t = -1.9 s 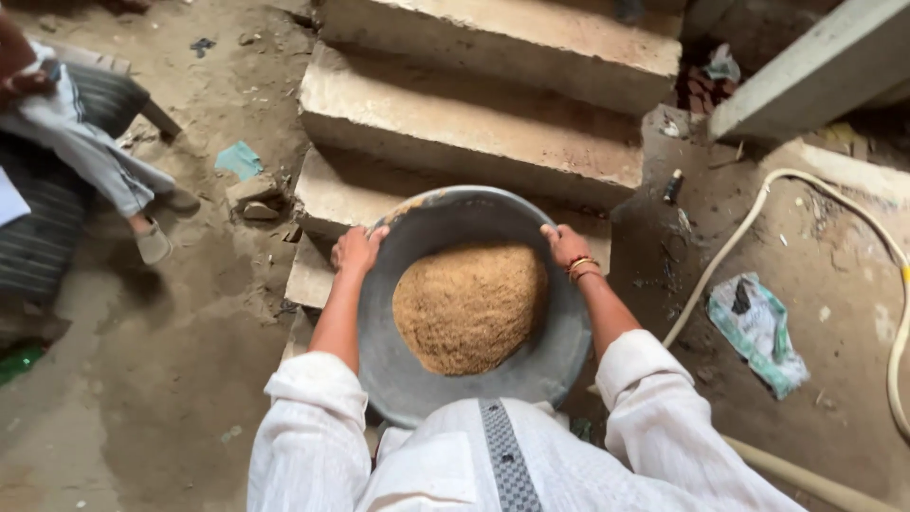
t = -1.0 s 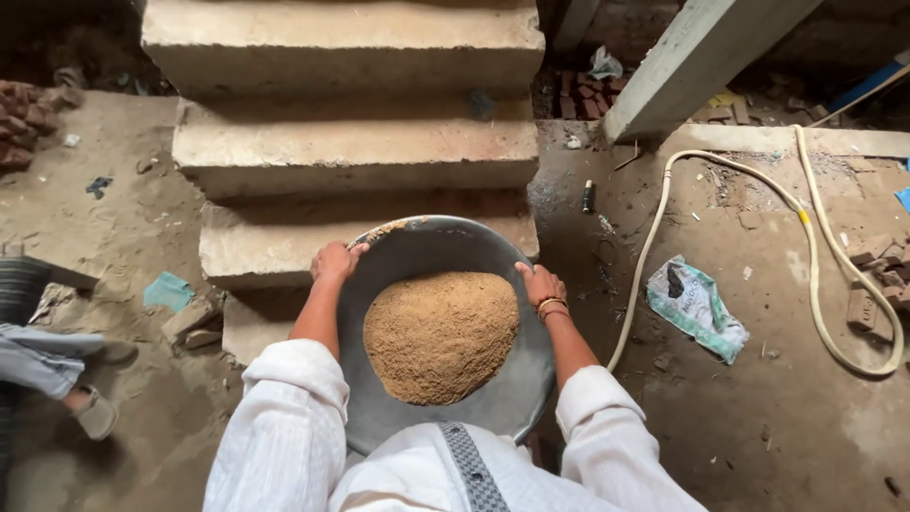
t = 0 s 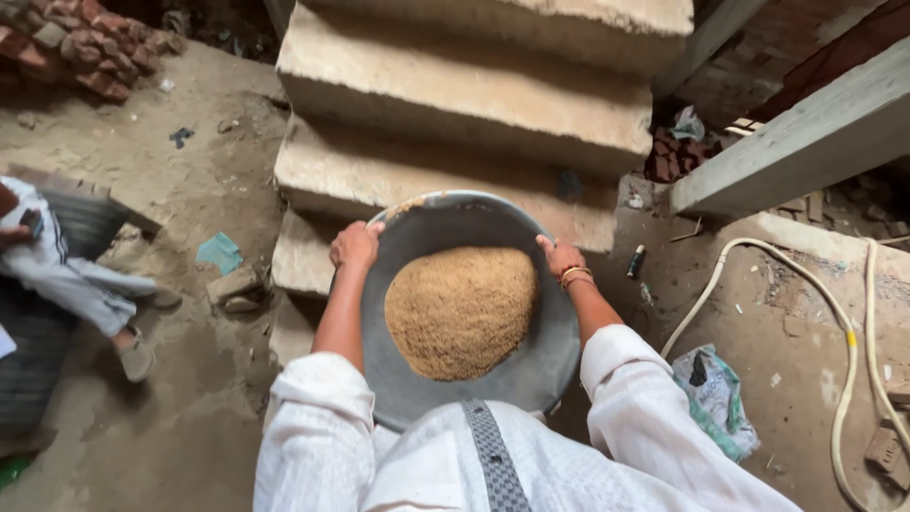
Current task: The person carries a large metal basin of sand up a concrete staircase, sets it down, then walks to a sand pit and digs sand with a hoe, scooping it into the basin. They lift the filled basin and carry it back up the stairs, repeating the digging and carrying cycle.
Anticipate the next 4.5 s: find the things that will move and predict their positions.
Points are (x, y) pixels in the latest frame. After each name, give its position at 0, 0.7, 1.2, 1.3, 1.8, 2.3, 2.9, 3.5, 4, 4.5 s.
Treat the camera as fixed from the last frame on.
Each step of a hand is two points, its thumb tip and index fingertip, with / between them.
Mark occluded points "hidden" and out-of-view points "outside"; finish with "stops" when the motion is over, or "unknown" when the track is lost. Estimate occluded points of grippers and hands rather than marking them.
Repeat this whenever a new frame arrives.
metal basin filled with sand: (464, 310) (460, 210) (511, 125) (528, 101) (545, 2) outside outside outside outside outside
left hand: (379, 225)/(366, 232) (354, 129)/(341, 143) (420, 22)/(399, 39) outside/(411, 13) outside outside outside outside outside outside
right hand: (538, 235)/(552, 245) (546, 118)/(565, 137) (612, 57)/(625, 84) (628, 46)/(638, 75) outside/(658, 8) outside outside outside outside outside

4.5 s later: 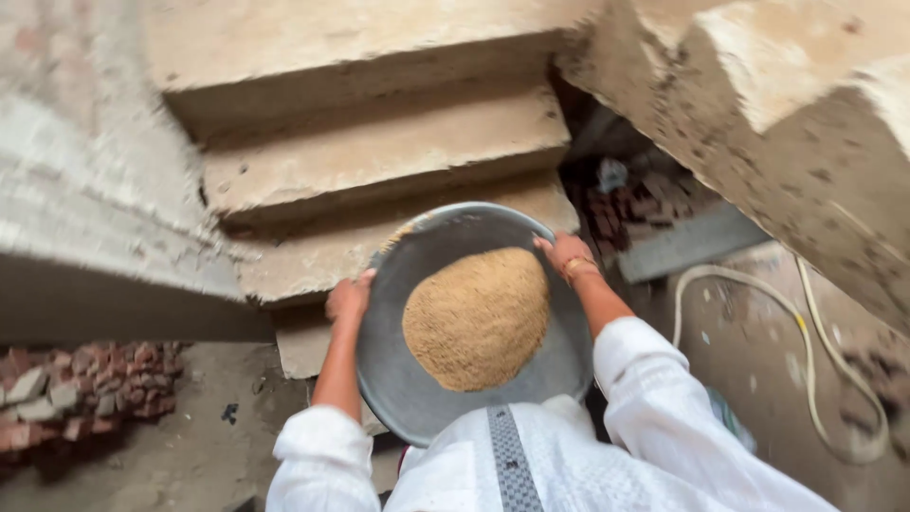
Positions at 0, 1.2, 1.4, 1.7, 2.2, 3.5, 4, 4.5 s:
metal basin filled with sand: (475, 321) outside outside outside outside outside stops
left hand: (373, 271)/(355, 285) (439, 43)/(430, 76) outside outside outside outside/(315, 18) (302, 34)/(309, 45) (308, 204)/(330, 221)
right hand: (537, 240)/(554, 242) outside outside outside outside unknown

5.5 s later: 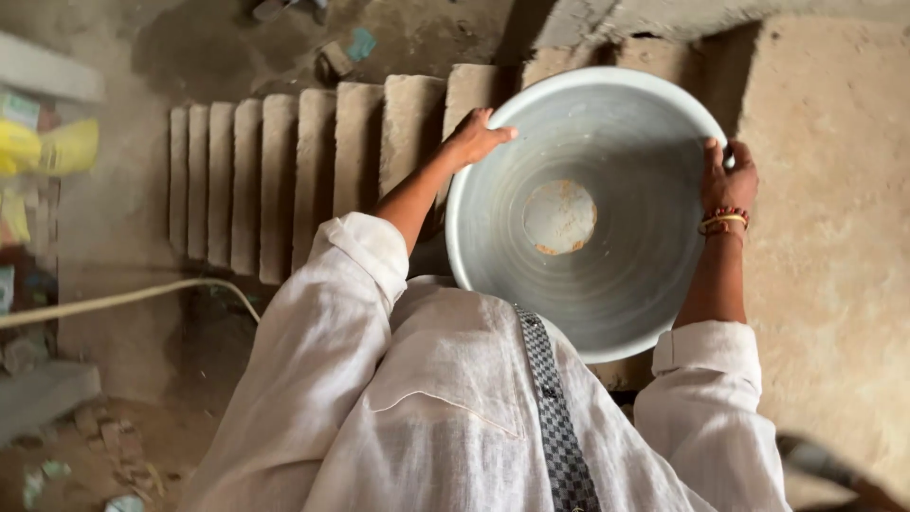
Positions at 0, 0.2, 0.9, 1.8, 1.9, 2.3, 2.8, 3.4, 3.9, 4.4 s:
empty metal basin: (589, 213) (564, 189) (489, 121) (245, 91) (225, 91) (193, 107) (137, 118) (84, 177) (77, 178) (100, 131)
left hand: (515, 133)/(485, 108) (471, 131)/(438, 110) (363, 97)/(340, 85) (139, 158)/(150, 154) (131, 160)/(143, 157) (136, 174)/(143, 175) (76, 173)/(91, 182) (84, 236)/(100, 240) (68, 227)/(90, 238) (66, 171)/(79, 182)
right hand: (710, 140)/(724, 143) (665, 91)/(689, 88) (519, 6)/outside outside outside outside (20, 13)/outside outside outside (29, 66)/(23, 51)

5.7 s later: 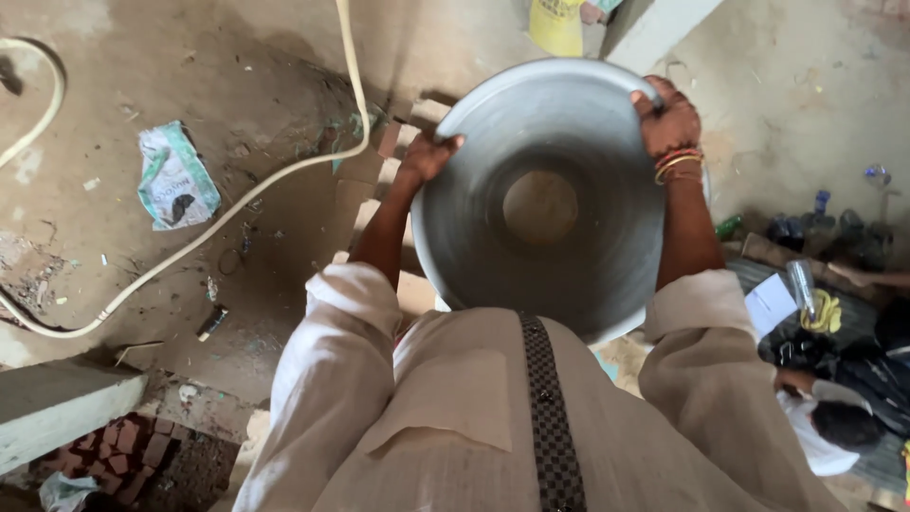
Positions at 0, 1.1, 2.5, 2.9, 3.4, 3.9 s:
empty metal basin: (552, 203) (546, 109) (520, 12) outside outside outside
left hand: (463, 138)/(447, 133) (506, 32)/(485, 33) outside outside outside outside
right hand: (633, 95)/(651, 81) (630, 41)/(642, 38) outside outside outside outside

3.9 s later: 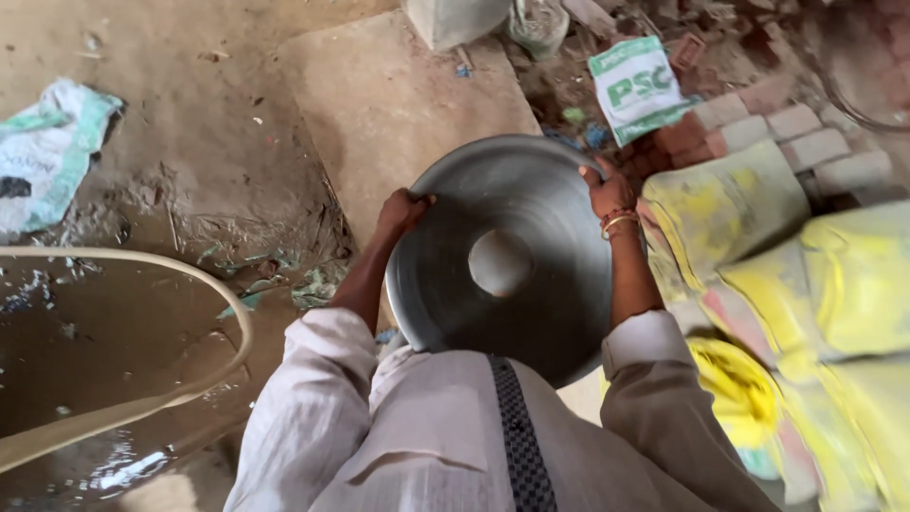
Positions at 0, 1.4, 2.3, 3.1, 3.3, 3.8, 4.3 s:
empty metal basin: (509, 262) (368, 36) outside outside outside outside outside
left hand: (434, 200)/(418, 217) outside/(267, 1) outside outside outside outside outside
right hand: (580, 166)/(596, 156) outside outside outside outside outside outside

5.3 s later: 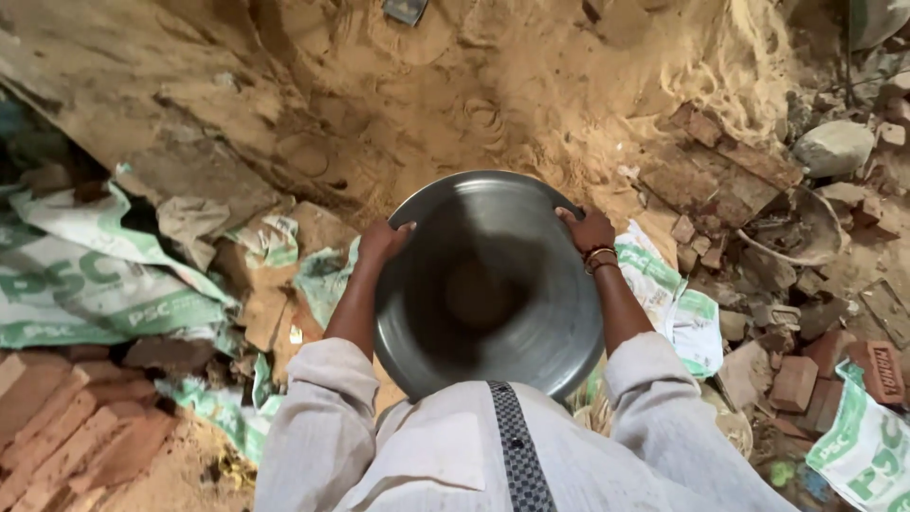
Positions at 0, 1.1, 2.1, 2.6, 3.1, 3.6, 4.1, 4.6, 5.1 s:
empty metal basin: (486, 290) (446, 188) (507, 97) stops
hoe with wooden handle: (405, 9) (405, 9) (405, 9) (405, 9) (405, 9) outside outside outside outside
left hand: (413, 225)/(387, 226) (394, 107)/(384, 118) (451, 11)/(432, 7) (406, 3)/(385, 2) outside outside outside outside outside
right hand: (556, 208)/(579, 209) (550, 119)/(546, 122) (573, 54)/(586, 64) (553, 83)/(565, 89) outside outside outside outside outside

